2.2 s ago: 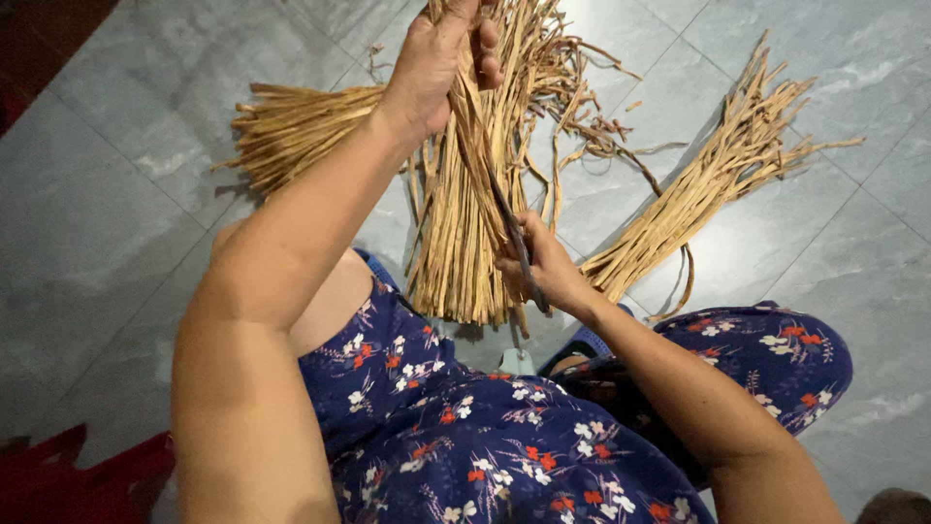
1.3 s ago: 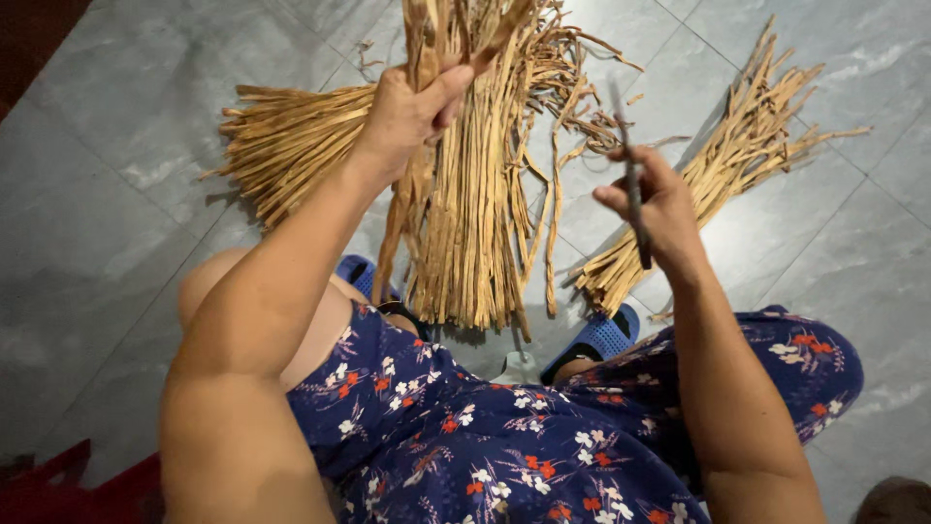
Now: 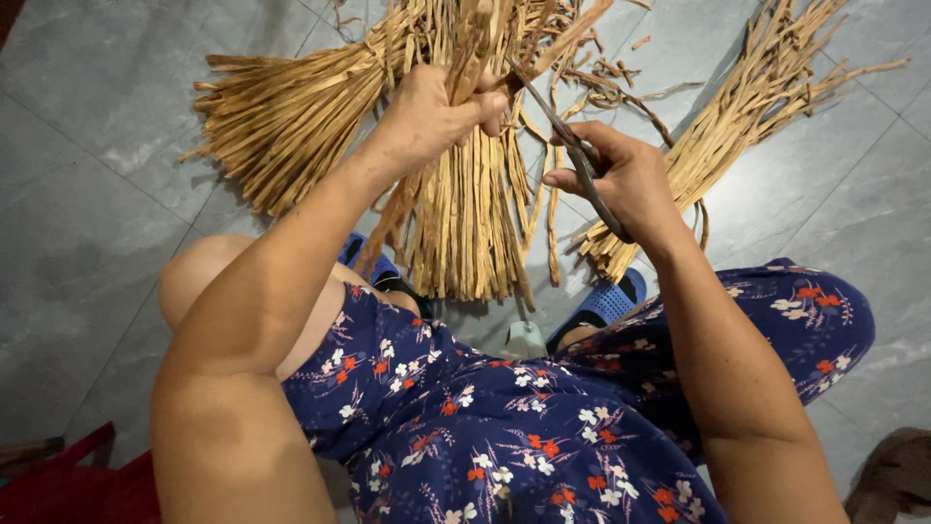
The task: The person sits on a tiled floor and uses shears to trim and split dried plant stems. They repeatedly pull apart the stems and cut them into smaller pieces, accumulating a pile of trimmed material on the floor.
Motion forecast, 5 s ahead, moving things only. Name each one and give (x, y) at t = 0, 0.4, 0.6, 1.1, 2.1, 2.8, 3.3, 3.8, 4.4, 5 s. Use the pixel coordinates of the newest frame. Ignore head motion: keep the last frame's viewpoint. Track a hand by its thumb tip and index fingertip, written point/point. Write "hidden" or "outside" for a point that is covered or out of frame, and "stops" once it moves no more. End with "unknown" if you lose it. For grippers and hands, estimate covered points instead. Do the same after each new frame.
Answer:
metal shears: (573, 148) (566, 145) (560, 144) (581, 148) (657, 107) (615, 136) (638, 125) stops
handful of dried stems: (444, 111) (441, 110) (442, 110) (423, 108) (397, 116) (423, 130) (415, 127) (418, 131) stops
left hand: (503, 97)/(498, 102) (494, 103)/(496, 97) (495, 104)/(489, 99) (469, 101)/(475, 93) (434, 131)/(440, 112) (452, 156)/(444, 117) (445, 146)/(442, 108) (440, 157)/(448, 113) (443, 150)/(453, 114) (439, 158)/(449, 115)
right hand: (540, 180)/(557, 140) (541, 184)/(569, 130) (540, 182)/(565, 133) (551, 170)/(568, 142) (623, 107)/(627, 103) (575, 154)/(591, 131) (601, 150)/(609, 128) (600, 154)/(616, 126) (602, 152)/(621, 126) (597, 154)/(614, 130)

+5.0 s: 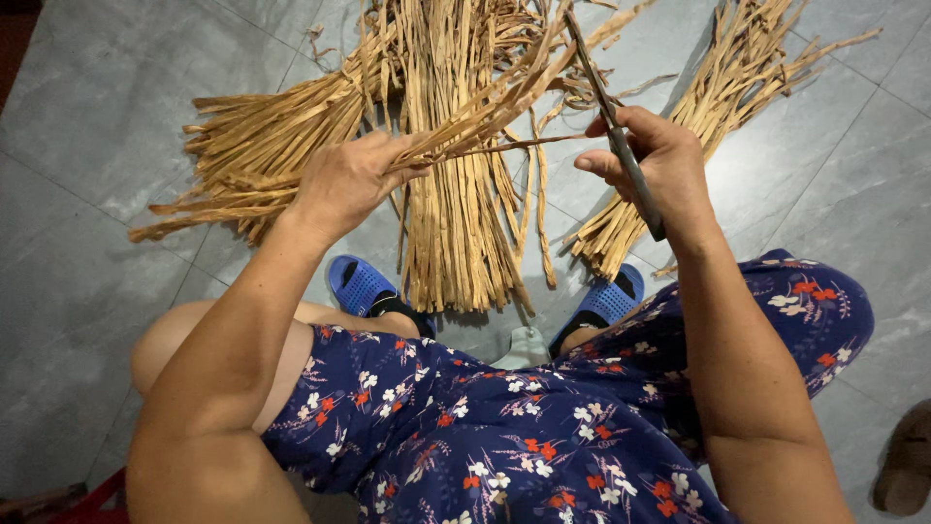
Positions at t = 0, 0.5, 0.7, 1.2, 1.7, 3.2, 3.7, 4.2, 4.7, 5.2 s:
metal shears: (614, 131) (614, 129) (614, 125) (622, 118) (674, 102) (619, 151) (749, 142) (895, 133) outside (900, 124)
handful of dried stems: (400, 157) (404, 167) (408, 174) (406, 163) (381, 151) (571, 161) (726, 162) (743, 142) (708, 156) hidden
left hand: (423, 179)/(428, 136) (430, 184)/(435, 145) (430, 187)/(436, 149) (424, 183)/(431, 142) (401, 170)/(403, 131) unknown
right hand: (576, 160)/(592, 133) (573, 153)/(587, 123) (574, 151)/(589, 122) (582, 143)/(598, 118) (636, 104)/(644, 85) (559, 171)/(569, 125) unknown

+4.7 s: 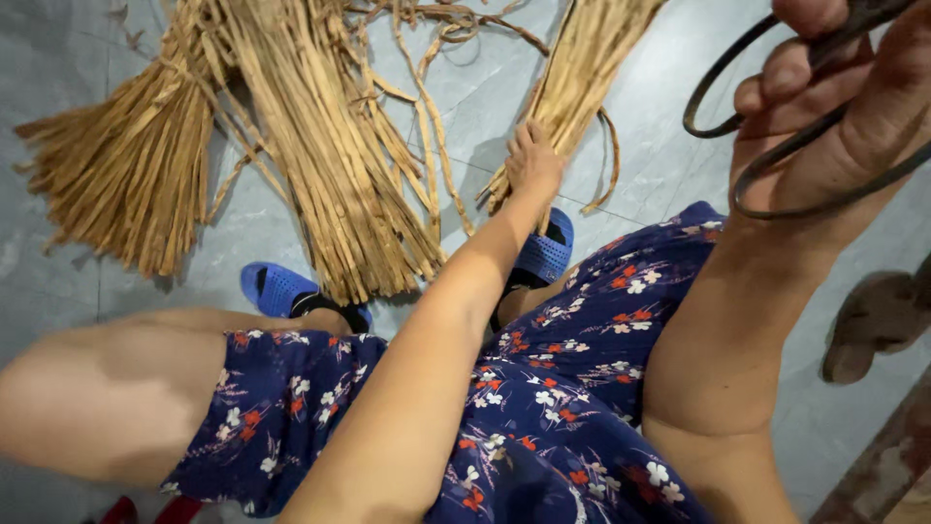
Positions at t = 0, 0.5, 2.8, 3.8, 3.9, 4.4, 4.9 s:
metal shears: (822, 95) (662, 117) (408, 142) (425, 110) (430, 113) (378, 156) (388, 130)
handful of dried stems: hidden hidden (168, 120) (168, 162) (153, 160) (187, 147) (203, 145)
left hand: (565, 153)/(535, 117) (401, 147)/(381, 125) (114, 104)/(106, 91) (176, 140)/(150, 106) (161, 142)/(128, 111) (166, 129)/(138, 105) (187, 128)/(173, 103)
right hand: (915, 66)/(853, 23) (698, 67)/(649, 70) (321, 111)/(334, 67) (359, 108)/(378, 45) (367, 108)/(377, 62) (339, 173)/(352, 147) (349, 144)/(370, 138)

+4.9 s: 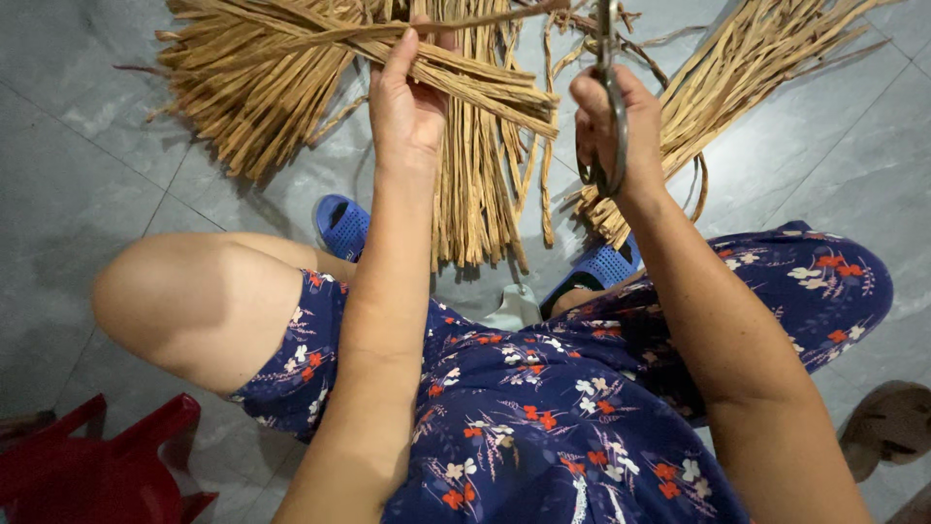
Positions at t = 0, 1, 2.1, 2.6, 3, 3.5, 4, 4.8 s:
metal shears: (607, 76) (617, 82) (518, 164) (500, 201) (554, 137) (624, 65) (643, 44) (657, 33)
handful of dried stems: (410, 58) (403, 62) (437, 55) (365, 14) (332, 31) (409, 46) (420, 58) (427, 61)
left hand: (410, 37)/(404, 16) (382, 38)/(393, 30) (441, 25)/(459, 42) outside outside outside/(428, 45) (455, 19)/outside (475, 31)/(475, 10)
right hand: (576, 74)/(577, 84) (583, 85)/(592, 64) (493, 174)/(500, 139) (491, 218)/(489, 186) (506, 148)/(517, 105) (572, 94)/(599, 37) (588, 60)/(621, 13) (596, 39)/outside

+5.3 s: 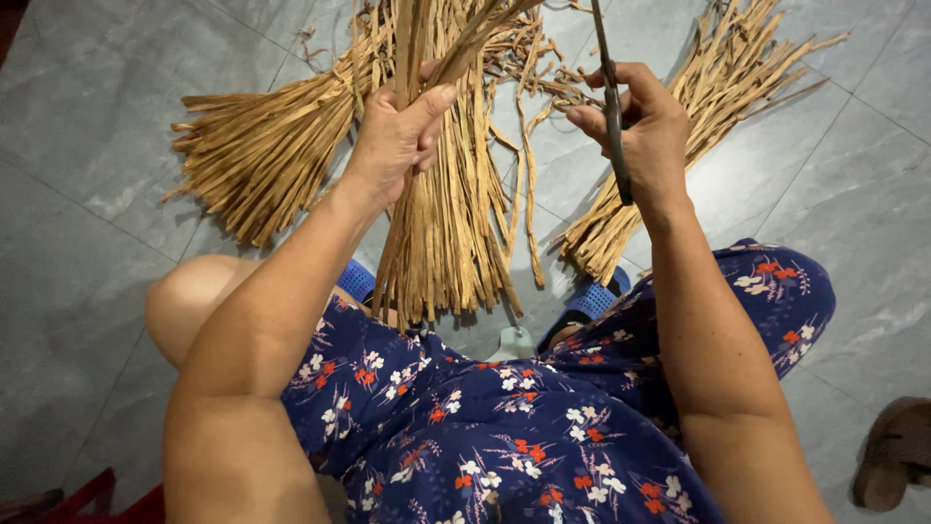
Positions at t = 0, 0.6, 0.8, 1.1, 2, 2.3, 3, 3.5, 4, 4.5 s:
metal shears: (612, 99) (609, 95) (579, 110) (572, 107) (569, 112) (626, 89) (668, 75) (665, 60) (632, 93) (568, 111)
handful of dried stems: (412, 119) (413, 118) (412, 120) (413, 120) (428, 123) (415, 119) (413, 126) (449, 139) (435, 124) (434, 127)
left hand: (451, 93)/(453, 67) (441, 76)/(454, 78) (438, 75)/(456, 78) (447, 78)/(448, 81) (470, 93)/(478, 88) (449, 84)/(455, 83) (456, 99)/(460, 93) (493, 127)/(499, 123) (459, 83)/(491, 113) (455, 89)/(453, 138)
right hand: (561, 105)/(585, 73) (557, 110)/(579, 82) (538, 133)/(558, 95) (532, 135)/(559, 93) (531, 134)/(555, 97) (579, 80)/(597, 64) (609, 53)/(630, 31) (606, 8)/outside (574, 85)/(595, 58) (528, 149)/(556, 95)

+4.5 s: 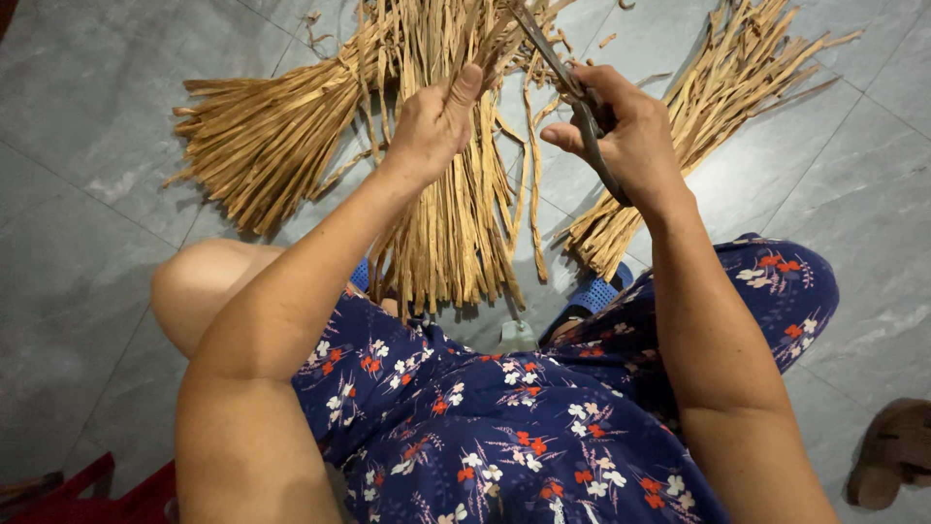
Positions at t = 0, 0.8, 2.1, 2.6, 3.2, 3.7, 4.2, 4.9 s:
metal shears: (580, 102) (584, 107) (678, 73) (581, 107) (836, 158) outside outside (876, 152)
handful of dried stems: (444, 116) (436, 122) (401, 102) (536, 96) (740, 158) (693, 177) hidden hidden
left hand: (466, 77)/(462, 128) (484, 94)/(484, 105) (418, 45)/(438, 65) unknown
right hand: (538, 140)/(568, 86) (540, 121)/(559, 90) (623, 27)/(633, 9) (517, 133)/(537, 70) (884, 82)/(875, 95) outside outside outside/(907, 116)

